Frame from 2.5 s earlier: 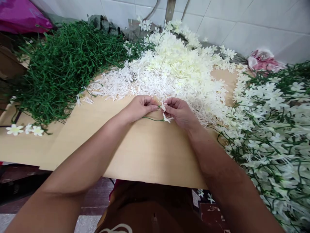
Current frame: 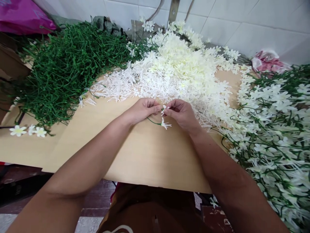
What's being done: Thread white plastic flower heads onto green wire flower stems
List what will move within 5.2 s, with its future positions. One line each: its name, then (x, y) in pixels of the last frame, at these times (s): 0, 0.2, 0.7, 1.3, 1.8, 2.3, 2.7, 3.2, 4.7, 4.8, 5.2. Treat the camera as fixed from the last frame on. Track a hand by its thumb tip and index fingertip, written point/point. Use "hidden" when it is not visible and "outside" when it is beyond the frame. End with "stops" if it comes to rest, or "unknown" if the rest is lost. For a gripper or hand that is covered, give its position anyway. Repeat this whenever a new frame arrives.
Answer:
left hand: (169, 109)/(160, 111) (167, 110)/(160, 111) (168, 107)/(161, 114) (165, 107)/(157, 115) (165, 107)/(157, 115) (166, 107)/(155, 115) (165, 109)/(155, 116) (172, 112)/(160, 118) (167, 105)/(163, 115) stops

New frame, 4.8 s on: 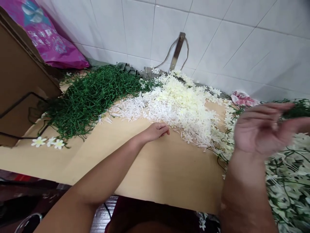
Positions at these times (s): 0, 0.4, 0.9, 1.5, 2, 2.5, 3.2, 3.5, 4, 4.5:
green wire stem: hidden hidden hidden (163, 127) (158, 137) (162, 130) (156, 140) (154, 141) (152, 146) (152, 146)
left hand: (171, 128)/(168, 135) (169, 128)/(168, 134) (166, 130)/(163, 131) (162, 116)/(165, 120) (169, 127)/(165, 128) (164, 122)/(164, 112) (167, 136)/(165, 136) (167, 137)/(163, 138) (167, 129)/(167, 131) (170, 122)/(171, 121)

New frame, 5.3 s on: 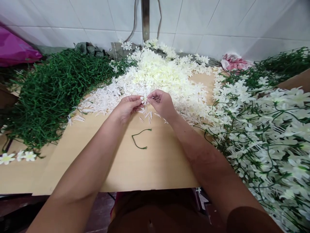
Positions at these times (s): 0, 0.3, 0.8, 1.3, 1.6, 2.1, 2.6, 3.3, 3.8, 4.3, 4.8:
green wire stem: (134, 137) (134, 137) (134, 137) (134, 137) (140, 137) (140, 139) (133, 125) (132, 126) (131, 127) (126, 126) (130, 134)
white plastic flower head: (144, 100) (144, 101) (145, 102) (147, 101) (155, 99) (150, 106) (145, 110) (143, 111) (141, 115) (139, 116) (140, 120)
left hand: (147, 101)/(143, 100) (148, 102)/(144, 102) (148, 104)/(145, 104) (144, 104)/(142, 108) (144, 127)/(144, 128) (145, 122)/(146, 124) (144, 111)/(141, 111) (144, 110)/(139, 112) (143, 115)/(139, 115) (144, 116)/(138, 116) (139, 120)/(138, 120)
right hand: (147, 99)/(149, 99) (147, 99)/(148, 100) (146, 100)/(147, 101) (145, 100)/(148, 99) (150, 93)/(155, 93) (147, 105)/(153, 103) (144, 107)/(148, 106) (140, 109)/(147, 107) (137, 116)/(146, 114) (136, 116)/(145, 114) (154, 115)/(154, 116)

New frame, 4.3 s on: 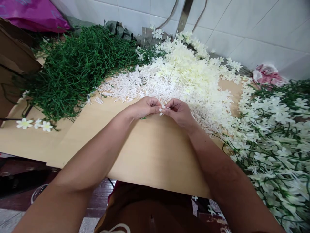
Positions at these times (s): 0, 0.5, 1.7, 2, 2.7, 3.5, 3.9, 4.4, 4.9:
green wire stem: (144, 118) (146, 127) (146, 136) stops
white plastic flower head: (161, 111) (161, 116) (164, 121) stops
left hand: (165, 112)/(160, 111) (159, 115)/(158, 115) (181, 101)/(180, 100) (176, 97)/(176, 98) (175, 96)/(175, 99) (171, 98)/(170, 96) (176, 102)/(172, 101) (178, 101)/(171, 102) (150, 138)/(152, 137)
right hand: (160, 111)/(166, 110) (173, 113)/(173, 114) (201, 100)/(207, 100) (197, 100)/(200, 96) (189, 99)/(190, 97) (180, 102)/(176, 101) (176, 103)/(174, 104) (172, 103)/(174, 97) (167, 105)/(174, 105)

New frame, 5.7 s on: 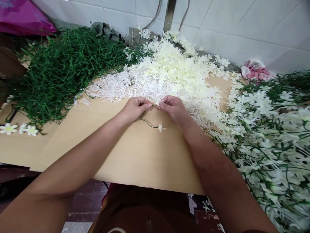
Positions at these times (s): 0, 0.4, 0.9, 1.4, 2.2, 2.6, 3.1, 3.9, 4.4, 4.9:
green wire stem: (146, 121) (144, 121) (144, 121) (144, 123) (146, 126) (145, 124) (144, 125) (139, 128) (148, 121) hidden
white plastic flower head: (161, 127) (157, 125) (158, 124) (158, 130) (160, 131) (155, 131) (153, 131) (145, 135) (158, 132) hidden
white plastic flower head: (157, 104) (154, 104) (153, 105) (153, 107) (150, 111) (152, 108) (152, 109) (151, 110) (157, 108) hidden
left hand: (156, 107)/(152, 108) (153, 106)/(150, 108) (151, 106)/(149, 108) (151, 107)/(150, 110) (149, 111)/(150, 111) (151, 106)/(148, 112) (153, 107)/(148, 115) (154, 108)/(146, 115) (153, 99)/(150, 113) (153, 108)/(154, 115)
right hand: (157, 104)/(161, 106) (151, 107)/(158, 108) (151, 107)/(158, 108) (150, 110)/(156, 111) (146, 114)/(154, 113) (149, 112)/(152, 106) (149, 112)/(155, 110) (145, 114)/(154, 112) (155, 108)/(164, 106) (243, 28)/(199, 58)

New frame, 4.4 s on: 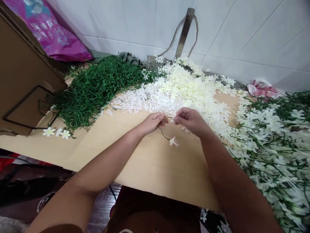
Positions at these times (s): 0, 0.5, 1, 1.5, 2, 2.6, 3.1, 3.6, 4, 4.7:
left hand: (170, 113)/(165, 124) (167, 119)/(168, 126) (166, 120)/(168, 123) (165, 118)/(168, 121) (156, 102)/(158, 100) (154, 99)/(155, 96) (166, 109)/(159, 110) (164, 111)/(160, 109) (161, 108)/(158, 106) (161, 112)/(159, 108)
right hand: (172, 120)/(178, 119) (243, 71)/(211, 85) (162, 96)/(160, 96) (173, 103)/(176, 104) (174, 110)/(175, 117) (174, 109)/(174, 106) (161, 112)/(164, 112) (164, 111)/(167, 113) (163, 114)/(165, 114) (161, 113)/(163, 116)

